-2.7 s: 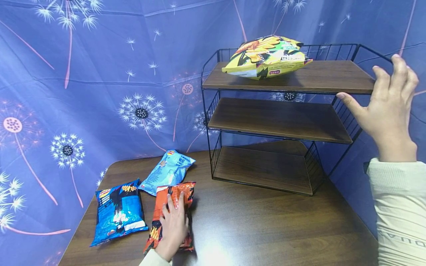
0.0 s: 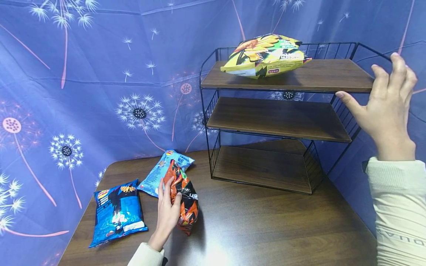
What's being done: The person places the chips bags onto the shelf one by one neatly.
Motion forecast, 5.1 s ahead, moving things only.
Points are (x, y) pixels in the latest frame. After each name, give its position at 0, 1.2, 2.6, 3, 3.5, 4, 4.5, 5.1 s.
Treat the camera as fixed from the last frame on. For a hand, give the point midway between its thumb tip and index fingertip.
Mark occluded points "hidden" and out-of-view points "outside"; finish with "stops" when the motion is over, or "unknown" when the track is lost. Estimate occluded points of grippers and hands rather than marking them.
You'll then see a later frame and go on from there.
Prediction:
orange and black chips bag: (182, 197) (181, 205) (178, 213) (179, 213) (182, 214) stops
left hand: (179, 186) (174, 192) (170, 195) (174, 197) (174, 201) (176, 203) (175, 206) (175, 207)

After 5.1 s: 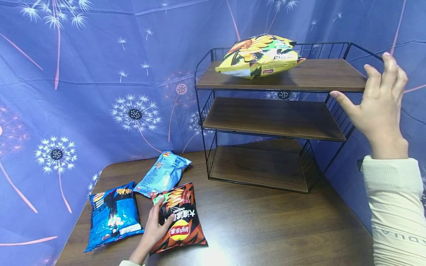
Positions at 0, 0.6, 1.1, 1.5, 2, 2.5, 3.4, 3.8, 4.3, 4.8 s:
orange and black chips bag: (178, 216) (178, 216) (178, 215) (177, 214) (177, 212) (176, 208) (180, 194) (184, 189) (191, 181) (204, 171)
left hand: (172, 208) (172, 208) (172, 206) (171, 205) (170, 203) (170, 199) (174, 185) (178, 180) (184, 172) (196, 164)

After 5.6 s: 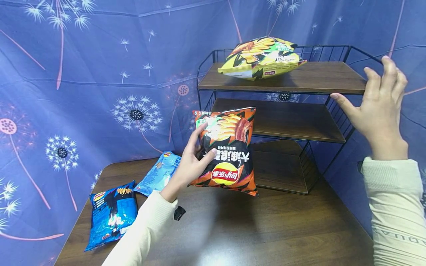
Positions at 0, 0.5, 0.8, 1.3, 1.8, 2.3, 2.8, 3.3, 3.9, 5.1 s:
orange and black chips bag: (224, 150) (235, 141) (239, 136) (239, 132) (236, 124) (235, 124) (235, 124) (234, 126) (234, 125) (236, 120)
left hand: (215, 137) (225, 123) (230, 117) (230, 112) (226, 105) (228, 105) (228, 107) (229, 109) (234, 115) (239, 111)

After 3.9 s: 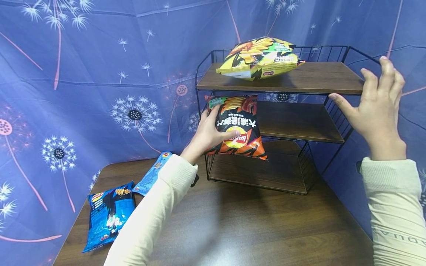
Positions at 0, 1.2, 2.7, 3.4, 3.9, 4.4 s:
orange and black chips bag: (233, 126) (235, 120) (234, 112) (233, 111) (232, 112) (230, 111)
left hand: (233, 116) (237, 111) (231, 115) (233, 117) (228, 118) (208, 136)

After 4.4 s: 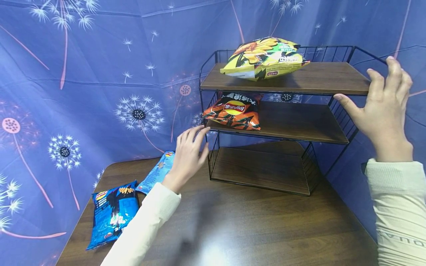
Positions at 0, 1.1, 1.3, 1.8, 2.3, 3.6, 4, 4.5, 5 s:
light blue chips bag: (158, 172) (158, 172) (165, 172) (165, 172) (165, 173) (168, 173) (170, 172) (173, 167) (171, 169)
left hand: (211, 136) (173, 182) (172, 185) (172, 188) (172, 188) (176, 182) (175, 178) (173, 172) (169, 168)

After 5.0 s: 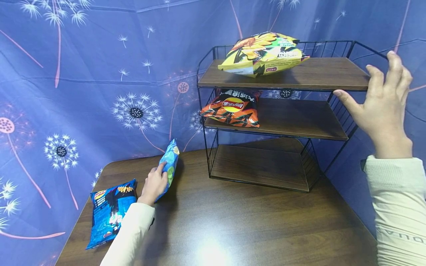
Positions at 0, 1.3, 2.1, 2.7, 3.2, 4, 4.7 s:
light blue chips bag: (168, 169) (162, 170) (160, 171) (157, 174) (158, 177) (162, 182) (163, 184)
left hand: (167, 167) (154, 165) (149, 166) (152, 174) (152, 177) (156, 186) (156, 186)

